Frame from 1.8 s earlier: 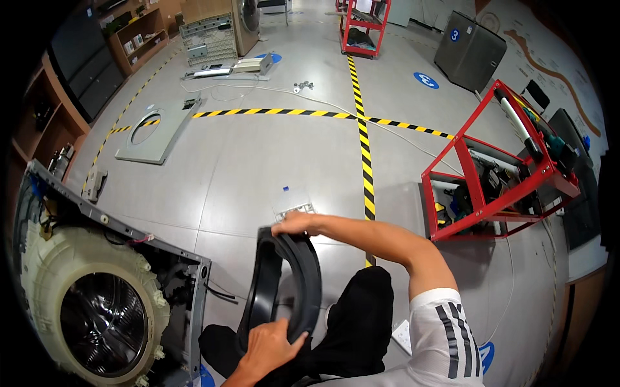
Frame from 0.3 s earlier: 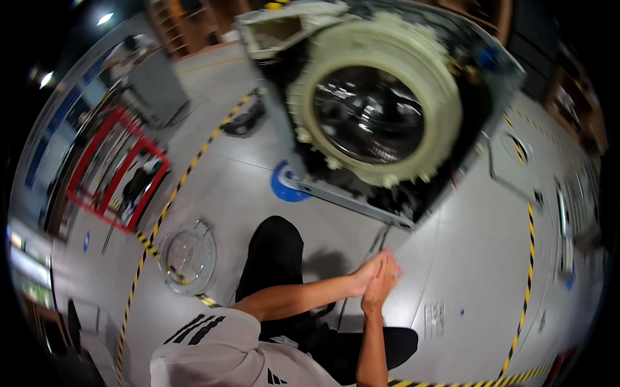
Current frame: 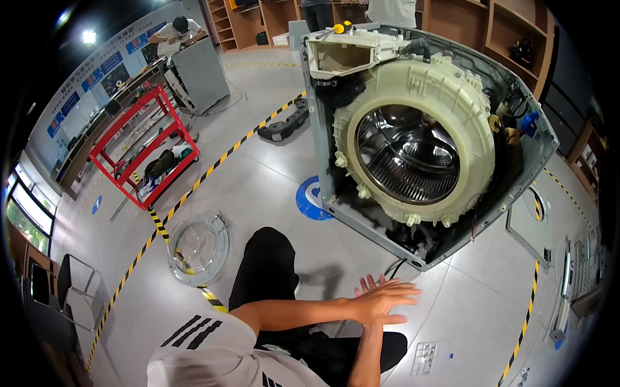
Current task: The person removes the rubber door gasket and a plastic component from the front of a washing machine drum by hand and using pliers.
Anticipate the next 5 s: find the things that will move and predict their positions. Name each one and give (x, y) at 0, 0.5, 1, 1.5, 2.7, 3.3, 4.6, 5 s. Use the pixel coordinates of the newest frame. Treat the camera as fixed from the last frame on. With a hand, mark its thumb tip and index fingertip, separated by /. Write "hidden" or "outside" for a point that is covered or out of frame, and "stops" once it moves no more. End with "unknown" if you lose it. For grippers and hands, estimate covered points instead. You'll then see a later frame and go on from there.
left hand: (398, 316)/(412, 298) (363, 239)/(378, 249) (322, 126)/(322, 110) (338, 42)/(339, 26) (332, 33)/(336, 27) (332, 36)/(338, 28) (330, 49)/(329, 26) (305, 83)/(300, 64)
right hand: (398, 290)/(378, 275) (363, 263)/(371, 254) (336, 303)/(345, 302) (337, 300)/(345, 300) (337, 302)/(344, 300) (335, 302)/(342, 300) (330, 301)/(336, 299) (327, 301)/(334, 299)

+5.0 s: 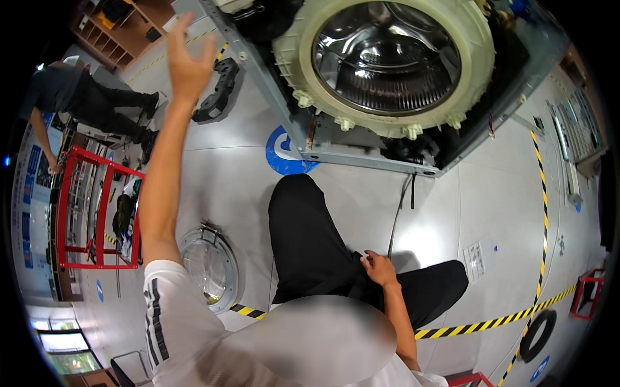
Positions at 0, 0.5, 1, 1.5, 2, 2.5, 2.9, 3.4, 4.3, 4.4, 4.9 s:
left hand: (212, 32)/(194, 13) (240, 53)/(223, 32) (257, 6)/outside outside (255, 8)/outside outside outside (235, 3)/outside (230, 9)/outside (242, 16)/outside (274, 44)/(237, 14)
right hand: (362, 259)/(367, 252) (363, 260)/(369, 254) (361, 256)/(365, 249) (362, 257)/(367, 250) (363, 256)/(367, 249) (360, 257)/(365, 249) (362, 256)/(366, 249) (370, 256)/(375, 250) (370, 232)/(373, 226) (368, 192)/(370, 182) (265, 38)/(285, 15)

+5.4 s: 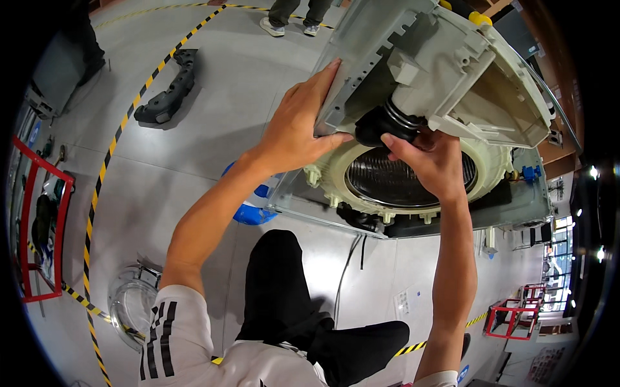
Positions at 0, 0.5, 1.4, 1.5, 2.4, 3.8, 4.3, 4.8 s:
left hand: (346, 138)/(335, 63) (349, 133)/(333, 69) (400, 95)/(360, 11) (400, 86)/(356, 7) unknown
right hand: (386, 141)/(399, 111) (364, 128)/(373, 108) (383, 103)/(369, 93) (383, 103)/(369, 91) (428, 283)/(424, 287) outside outside outside

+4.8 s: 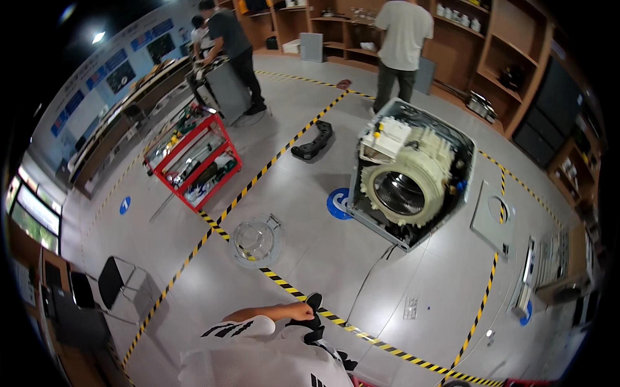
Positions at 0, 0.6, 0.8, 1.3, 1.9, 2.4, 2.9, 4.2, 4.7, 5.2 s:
yellow and black pliers: outside (339, 262) (333, 254) (350, 231) (331, 196) (313, 189) (321, 183) (362, 198) (367, 207) (355, 192)
left hand: (314, 319)/(312, 316) (349, 261)/(346, 260) (347, 251)/(340, 251) (357, 223)/(351, 225) (336, 192)/(333, 197) (315, 185)/(313, 190) (324, 180)/(322, 185) (366, 182)/(362, 192) (373, 190)/(367, 197) (360, 177)/(358, 185)
right hand: outside (340, 283)/(348, 268) (331, 271)/(337, 258) (350, 250)/(355, 236) (334, 209)/(338, 210) (316, 202)/(319, 202) (320, 197)/(325, 195) (362, 224)/(356, 221) (363, 234)/(358, 228) (353, 209)/(351, 203)

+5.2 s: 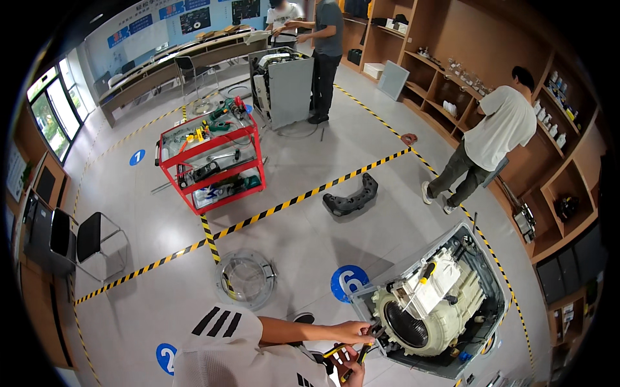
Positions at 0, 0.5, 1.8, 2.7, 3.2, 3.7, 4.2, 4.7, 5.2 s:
yellow and black pliers: (358, 348) (361, 329) (356, 350) (371, 366) (378, 376) outside outside (385, 371) (373, 361)
yellow and black screwdriver: (424, 280) (424, 280) (424, 280) (424, 280) (432, 281) (470, 312) (464, 309) stops
left hand: (373, 340)/(366, 337) (349, 325)/(349, 320) (350, 326)/(356, 319) (392, 315)/(394, 309) (414, 302)/(411, 305) (451, 325)/(446, 326) (438, 332)/(441, 319) (399, 362)/(392, 359) (390, 362)/(380, 361)
right hand: (346, 363)/(349, 346) (349, 346)/(349, 332) (335, 360)/(341, 348) (352, 373)/(355, 363) (360, 384)/(363, 373) outside outside (372, 385)/(373, 375) (363, 374)/(363, 365)

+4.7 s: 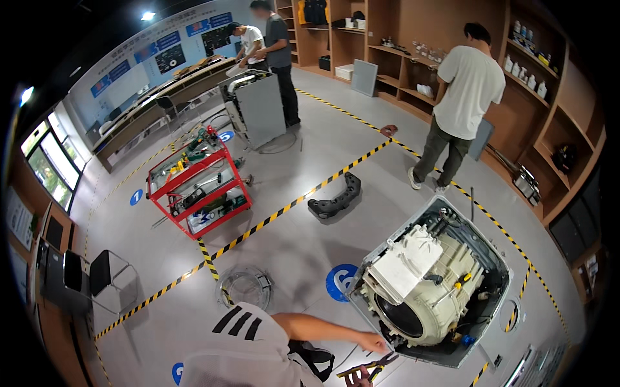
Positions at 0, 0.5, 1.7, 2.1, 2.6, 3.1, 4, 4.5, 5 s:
yellow and black pliers: (373, 366) (356, 355) (353, 341) (365, 330) (366, 322) (369, 316) (376, 292) (371, 283) (369, 280)
white plastic detergent dispenser housing: (404, 265) (404, 265) (404, 265) (392, 271) (394, 261) (402, 263) (410, 261) (392, 252) (389, 250)
left hand: (388, 354)/(383, 353) (370, 354)/(364, 355) (362, 285)/(361, 255) (379, 266)/(382, 251) (386, 256)/(382, 247) (390, 263)/(383, 251) (395, 261)/(387, 246) (388, 251)/(383, 236) (385, 250)/(384, 236)
right hand: (359, 381)/(362, 370) (348, 369)/(350, 360) (338, 354)/(340, 342) (352, 343)/(355, 331) (356, 339)/(357, 324) (363, 330)/(361, 316) (363, 300)/(372, 288) (356, 292)/(370, 284) (358, 288)/(371, 284)

